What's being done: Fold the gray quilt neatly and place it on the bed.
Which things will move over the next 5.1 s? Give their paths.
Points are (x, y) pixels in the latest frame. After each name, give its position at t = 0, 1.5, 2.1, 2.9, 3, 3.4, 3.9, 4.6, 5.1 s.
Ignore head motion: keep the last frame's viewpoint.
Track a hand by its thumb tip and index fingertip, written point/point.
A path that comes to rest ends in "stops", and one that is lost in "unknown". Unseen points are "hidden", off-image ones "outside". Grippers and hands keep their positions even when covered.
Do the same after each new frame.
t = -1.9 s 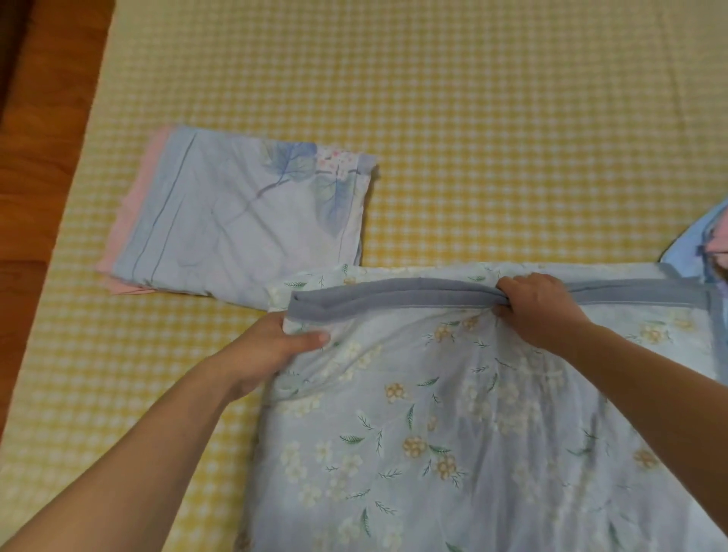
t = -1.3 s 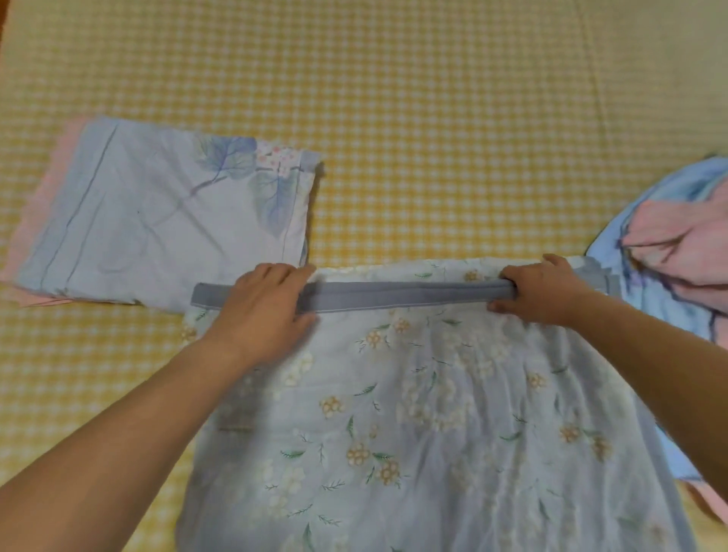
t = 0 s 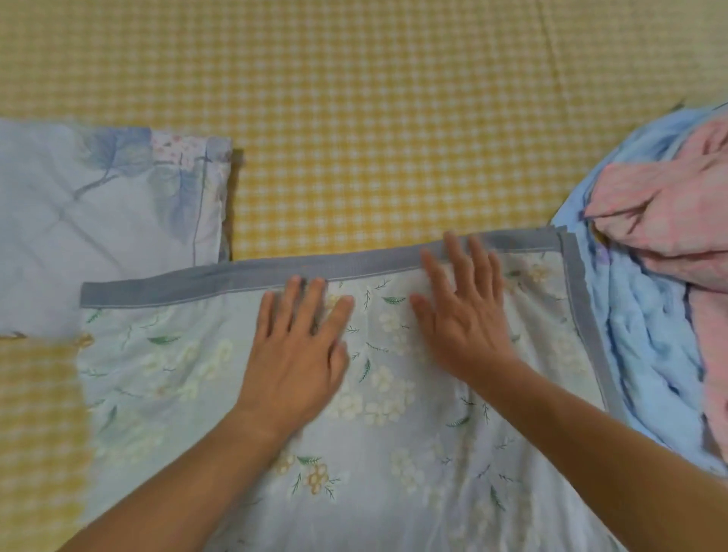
gray floral quilt: (364, 421) (344, 455) (348, 432) (352, 433) (352, 433) (354, 429) (352, 434) (343, 433) (357, 431)
left hand: (333, 340)/(337, 295) (110, 393)/(140, 344) (128, 328)/(154, 294) (137, 377)/(154, 374) (150, 393)/(166, 366) (136, 400)/(98, 392) (103, 328)/(103, 362) (122, 336)/(125, 294) (174, 327)/(143, 285)
right hand: (418, 288)/(431, 243) (361, 302)/(374, 261) (362, 301)/(375, 260) (362, 302)/(376, 261) (361, 302)/(376, 260) (362, 301)/(375, 260) (361, 303)/(375, 261) (362, 303)/(376, 261) (434, 274)/(463, 241)

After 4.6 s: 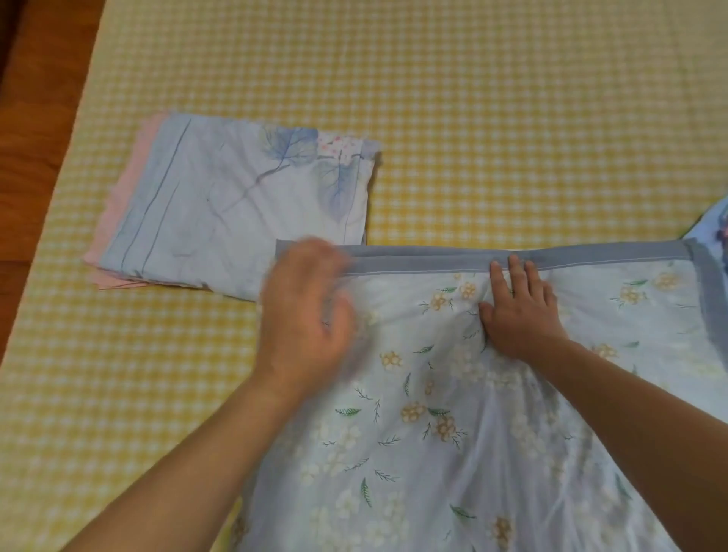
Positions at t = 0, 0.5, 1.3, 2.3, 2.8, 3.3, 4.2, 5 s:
gray floral quilt: (483, 404) (480, 412) (470, 426) (472, 406) (466, 403) (472, 418) (522, 463) (652, 420)
left hand: (338, 283)/(340, 251) (327, 295)/(307, 257) (438, 523)/(429, 459) (382, 340)/(360, 301) (316, 278)/(288, 250) (277, 393)/(279, 387) (372, 475)/(368, 416) (563, 449)/(514, 414)
right hand: (483, 297)/(498, 261) (563, 276)/(591, 249) (560, 482)/(574, 430) (609, 333)/(626, 298) (573, 270)/(589, 240) (462, 287)/(469, 262) (520, 533)/(498, 509) outside

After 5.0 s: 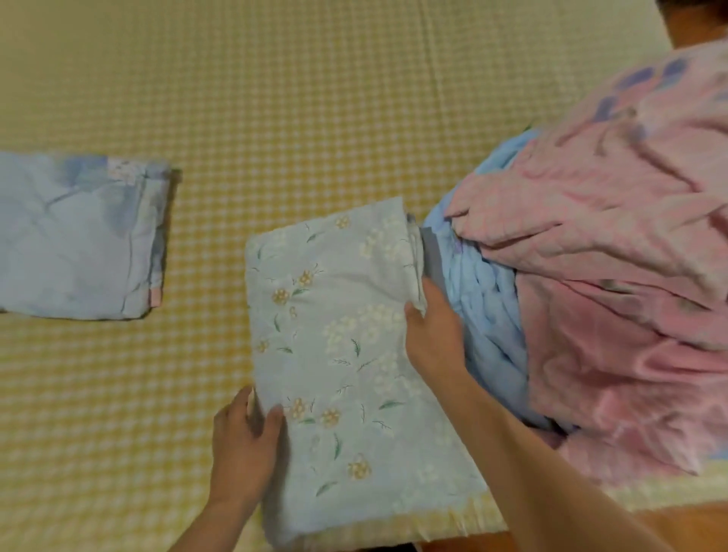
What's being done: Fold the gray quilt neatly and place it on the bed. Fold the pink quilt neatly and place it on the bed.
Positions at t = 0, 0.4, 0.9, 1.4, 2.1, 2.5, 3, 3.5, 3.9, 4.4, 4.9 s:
gray floral quilt: (353, 370) (365, 368) (246, 339) (267, 336) (276, 344) (263, 332) (269, 323) (192, 322) outside (14, 232) (14, 232)
left hand: (277, 402)/(256, 381) (313, 414)/(306, 406) (108, 328)/(92, 305) (207, 419)/(208, 381) (172, 347)/(146, 322) (162, 427)/(137, 399) (146, 426)/(133, 430) outside outside outside (381, 437)/(394, 432)
right hand: (411, 305)/(417, 283) (411, 346)/(454, 324) (237, 409)/(248, 405) (267, 290)/(287, 256) (229, 261)/(231, 230) (232, 383)/(224, 347) (277, 319)/(292, 328) outside/(33, 222) outside (110, 410)/(143, 388) (579, 482)/(564, 478)

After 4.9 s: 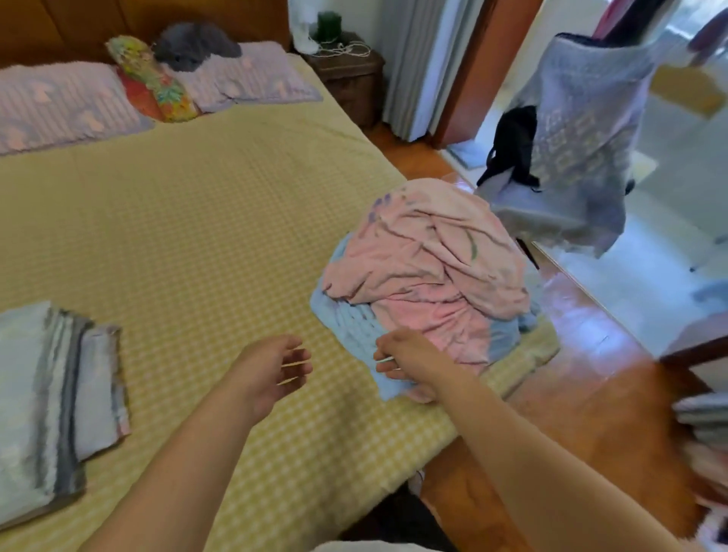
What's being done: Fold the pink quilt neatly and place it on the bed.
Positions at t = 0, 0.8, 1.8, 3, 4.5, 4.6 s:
pink quilt: (432, 267) (435, 264) (388, 317) (309, 351) (250, 272) (253, 288)
left hand: (301, 341)/(305, 341) (362, 338)/(359, 338) (248, 413)/(243, 419) (112, 401)/(134, 391) outside outside
right hand: (379, 345)/(376, 349) (497, 277)/(485, 284) (330, 430)/(333, 430) (277, 197)/(258, 200) (395, 60)/(367, 16) (432, 99)/(413, 67)

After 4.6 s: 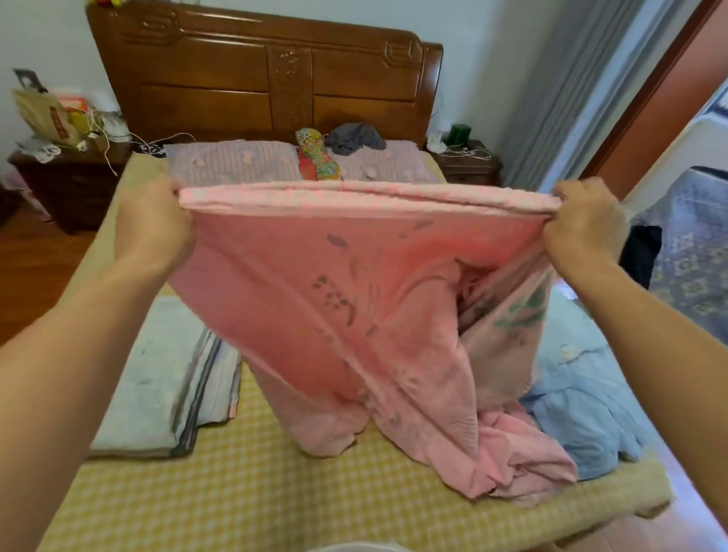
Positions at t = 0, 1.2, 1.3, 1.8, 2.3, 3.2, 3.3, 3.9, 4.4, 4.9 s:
pink quilt: (381, 324) (379, 371) (390, 355) (394, 410) (398, 396) (383, 415) (383, 407) (494, 429) (500, 464) (476, 461)
left hand: (169, 210)/(183, 203) (394, 415)/(385, 400) (391, 396)/(372, 412) (387, 273)/(396, 288) (428, 231)/(441, 270) (397, 393)/(380, 370) (349, 389)/(356, 390) (528, 454)/(527, 463) (382, 524)/(381, 542) (364, 545)/(342, 537)
right hand: (570, 218)/(557, 194) (406, 257)/(381, 256) (414, 188)/(389, 187) (381, 311)/(385, 277) (474, 300)/(466, 294) (393, 232)/(384, 224) (450, 199)/(438, 181) (444, 456)/(442, 405) (583, 380)/(565, 372) (587, 467)/(586, 468)

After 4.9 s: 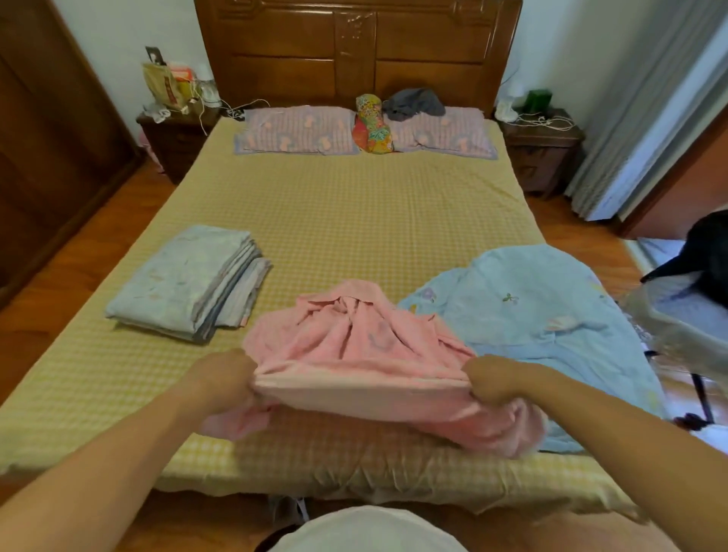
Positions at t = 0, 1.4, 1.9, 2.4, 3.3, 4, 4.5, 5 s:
pink quilt: (370, 359) hidden hidden outside (341, 244) (281, 287) (264, 291) (279, 257)

